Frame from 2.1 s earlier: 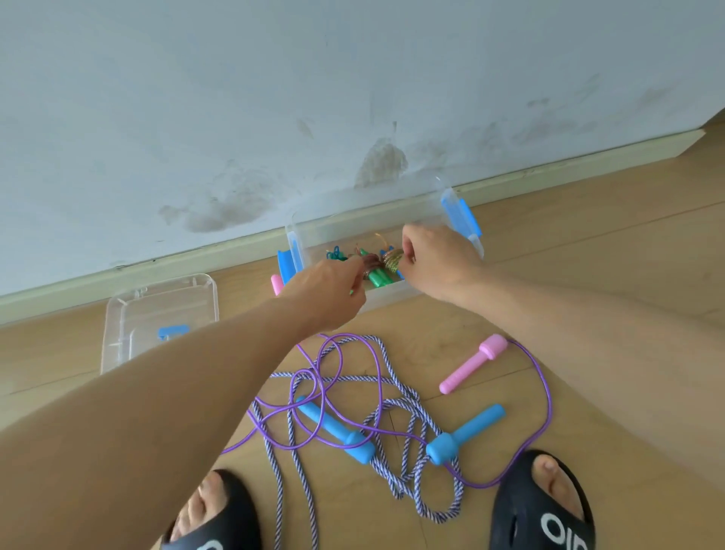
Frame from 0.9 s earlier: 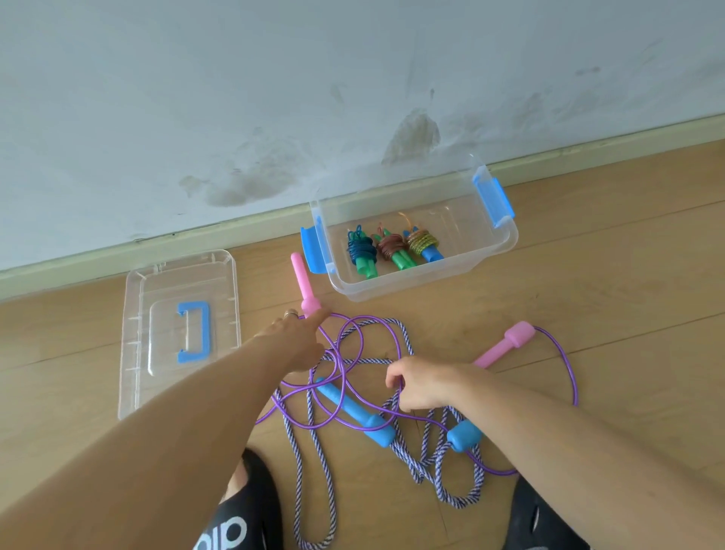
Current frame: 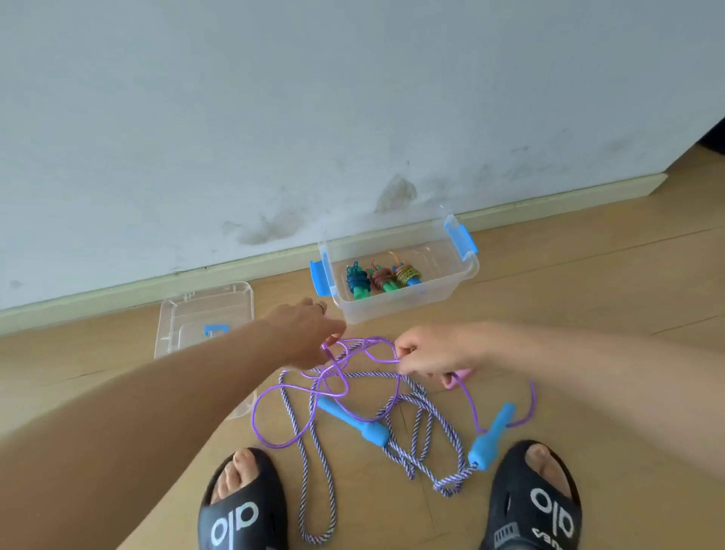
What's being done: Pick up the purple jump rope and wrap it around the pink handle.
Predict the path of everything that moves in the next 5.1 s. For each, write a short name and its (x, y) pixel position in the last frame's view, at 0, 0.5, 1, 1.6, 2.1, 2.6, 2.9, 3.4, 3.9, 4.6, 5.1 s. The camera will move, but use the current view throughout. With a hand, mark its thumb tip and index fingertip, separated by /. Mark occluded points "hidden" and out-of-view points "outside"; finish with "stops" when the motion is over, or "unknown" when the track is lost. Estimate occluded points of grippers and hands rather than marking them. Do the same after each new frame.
purple jump rope with pink handles: (346, 369) (409, 425) (371, 419) (349, 379) (315, 340) (394, 291) (381, 261) (345, 420) (345, 189) (354, 156) (336, 200)
left hand: (330, 351)/(330, 342) (357, 354)/(319, 295) (391, 326)/(388, 333) (345, 307)/(347, 316) (330, 196)/(349, 187) (424, 263)/(367, 224) (385, 319)/(339, 343) (357, 153)/(353, 185) (333, 187)/(264, 225) (314, 183)/(245, 208) (265, 236)/(207, 262)
right hand: (403, 370)/(410, 371) (407, 158)/(450, 205) (536, 19)/(525, 96) (493, 164)/(468, 204) (408, 263)/(409, 276) (414, 31)/(379, 45) (523, 5)/outside (345, 90)/(330, 217) (437, 157)/(419, 216) (408, 133)/(385, 205) (494, 123)/(519, 170)

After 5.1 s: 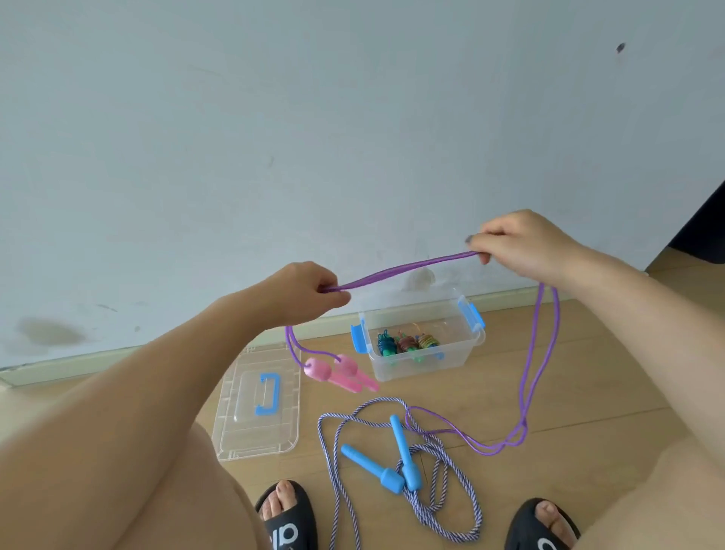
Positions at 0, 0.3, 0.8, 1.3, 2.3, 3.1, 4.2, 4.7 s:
purple jump rope with pink handles: (391, 272) (415, 283) (413, 267) (413, 290) (410, 284) (411, 297) (424, 280) (415, 282)
left hand: (347, 291)/(318, 302) (402, 283)/(377, 298) (374, 291)/(346, 304) (405, 294)/(382, 304) (367, 301)/(368, 313) (414, 338)/(401, 311) (379, 281)/(365, 281) (374, 281)/(364, 267)
right hand: (470, 240)/(484, 262) (406, 240)/(399, 283) (471, 244)/(481, 275) (413, 272)/(433, 290) (445, 272)/(445, 276) (441, 237)/(455, 257) (433, 240)/(424, 280) (403, 246)/(400, 274)

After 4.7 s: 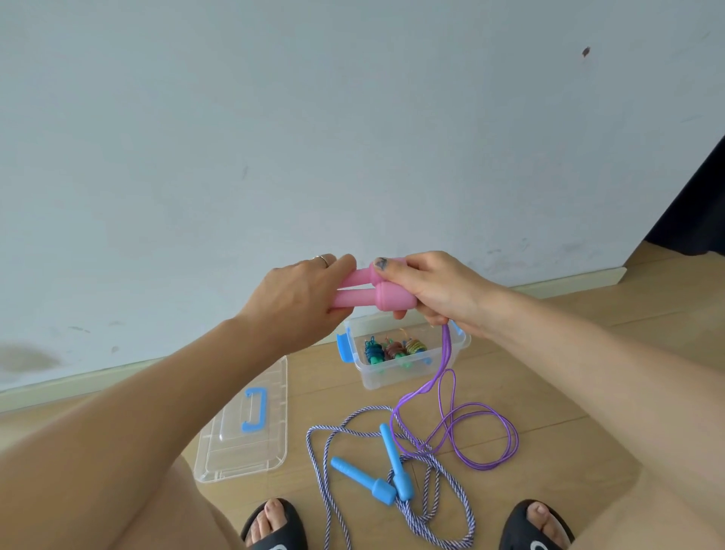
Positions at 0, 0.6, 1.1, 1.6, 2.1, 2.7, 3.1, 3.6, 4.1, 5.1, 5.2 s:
purple jump rope with pink handles: (391, 293) (349, 239) (372, 306) (418, 341) (416, 331) (369, 308) (436, 340) (382, 293) (401, 350) (391, 295) (395, 301)
left hand: (350, 293)/(339, 280) (333, 277)/(322, 291) (366, 318)/(334, 299) (380, 331)/(374, 315) (374, 328)/(365, 321) (333, 309)/(331, 307) (394, 341)/(383, 331) (336, 299)/(338, 302) (371, 343)/(353, 342) (367, 310)/(348, 321) (371, 325)/(352, 340)
right hand: (377, 258)/(376, 285) (391, 262)/(398, 268) (371, 333)/(402, 345) (386, 284)/(410, 300) (373, 265)/(393, 298) (367, 300)/(411, 321) (381, 268)/(432, 278) (383, 325)/(401, 359) (361, 283)/(421, 290) (402, 331)/(408, 341) (411, 329)/(416, 331)

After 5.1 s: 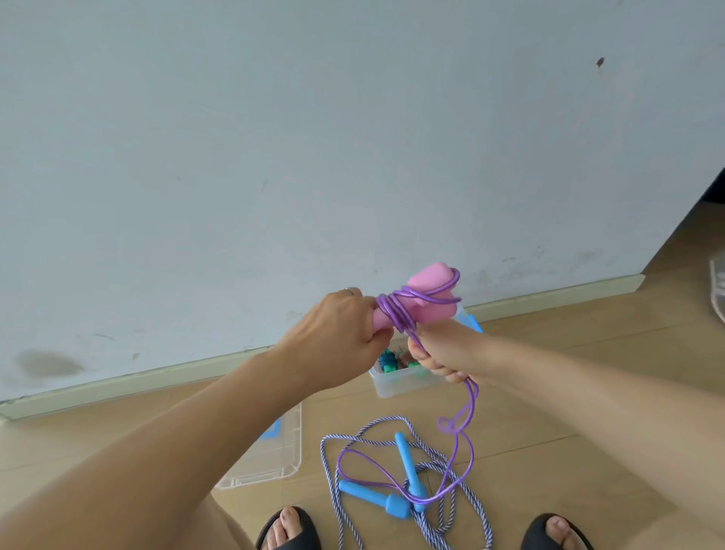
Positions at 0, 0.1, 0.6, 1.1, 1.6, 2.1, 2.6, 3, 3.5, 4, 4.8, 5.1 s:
purple jump rope with pink handles: (408, 305) (412, 311) (397, 304) (385, 335) (442, 349) (350, 279) (372, 316) (380, 341) (430, 354) (346, 267) (354, 314) (424, 367)
left hand: (384, 320)/(366, 331) (389, 335)/(370, 350) (374, 319)/(357, 328) (347, 333)/(347, 337) (415, 350)/(403, 342) (319, 298)/(313, 294) (329, 337)/(323, 340) (351, 341)/(349, 352) (387, 342)/(376, 342) (317, 291)/(311, 288) (313, 316)/(314, 313) (379, 347)/(390, 332)
right hand: (418, 340)/(425, 351) (428, 339)/(433, 341) (406, 339)/(420, 357) (379, 349)/(424, 361) (381, 279)/(433, 296) (384, 324)/(415, 360) (341, 353)/(399, 369) (352, 331)/(406, 341) (363, 296)/(425, 291) (382, 314)/(407, 352) (371, 321)/(424, 331) (379, 265)/(432, 268)

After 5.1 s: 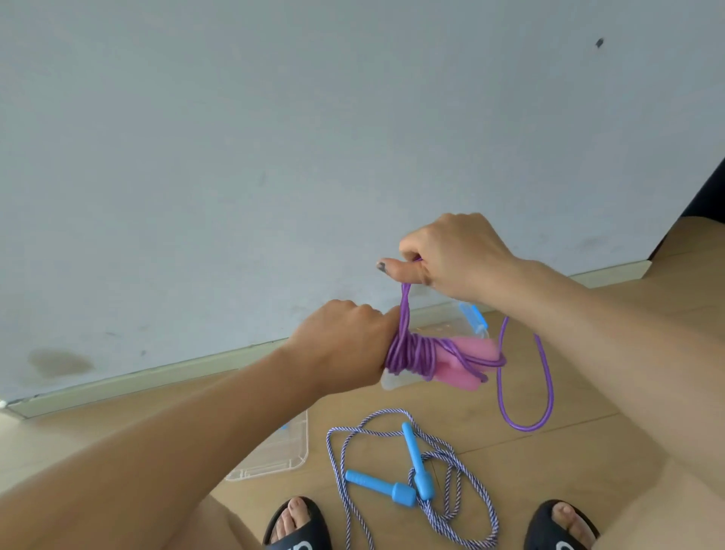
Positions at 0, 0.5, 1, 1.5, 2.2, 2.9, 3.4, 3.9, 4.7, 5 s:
purple jump rope with pink handles: (424, 356) (358, 258) (408, 368) (359, 270) (403, 360) (412, 362) (432, 343) (397, 308) (391, 298) (385, 289)
left hand: (379, 337)/(389, 322) (353, 304)/(345, 304) (365, 356)/(369, 349) (351, 308)/(349, 310) (365, 355)/(373, 350) (379, 335)/(383, 318) (447, 386)/(437, 314) (407, 290)/(394, 307) (397, 279)/(382, 295) (393, 269)/(376, 288)
right hand: (376, 256)/(430, 258) (403, 290)/(433, 335) (371, 271)/(430, 277) (416, 286)/(441, 324) (370, 304)/(422, 309) (393, 283)/(387, 354) (412, 267)/(408, 359) (408, 286)/(402, 310) (431, 283)/(423, 282) (409, 285)/(415, 289)

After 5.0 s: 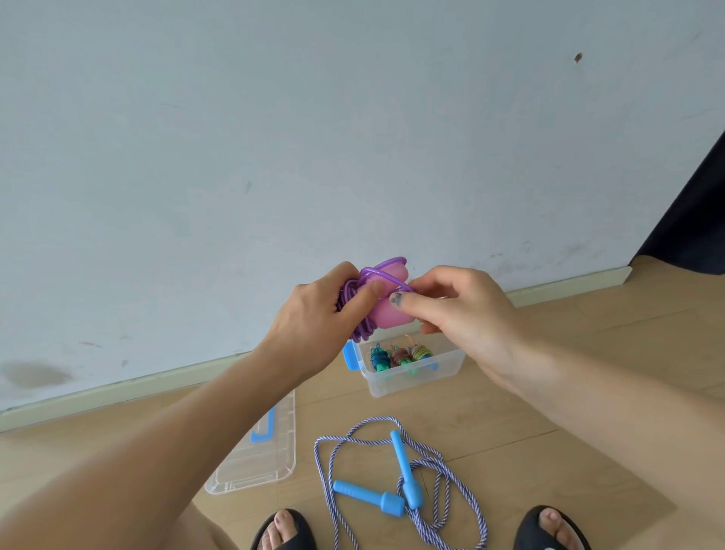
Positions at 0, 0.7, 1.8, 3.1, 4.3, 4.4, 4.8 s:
purple jump rope with pink handles: (370, 299) (368, 292) (380, 296) (407, 293) (410, 320) (408, 313) (410, 291)
left hand: (378, 279)/(362, 297) (371, 273)/(356, 292) (384, 279)/(353, 279) (412, 247)/(419, 256) (405, 275)/(401, 291) (409, 268)/(397, 284) (426, 279)/(414, 303)
right hand: (394, 295)/(400, 299) (399, 274)/(402, 290) (402, 278)/(406, 273) (405, 237)/(399, 239) (397, 254)/(393, 269) (403, 244)/(394, 269) (409, 238)/(407, 269)

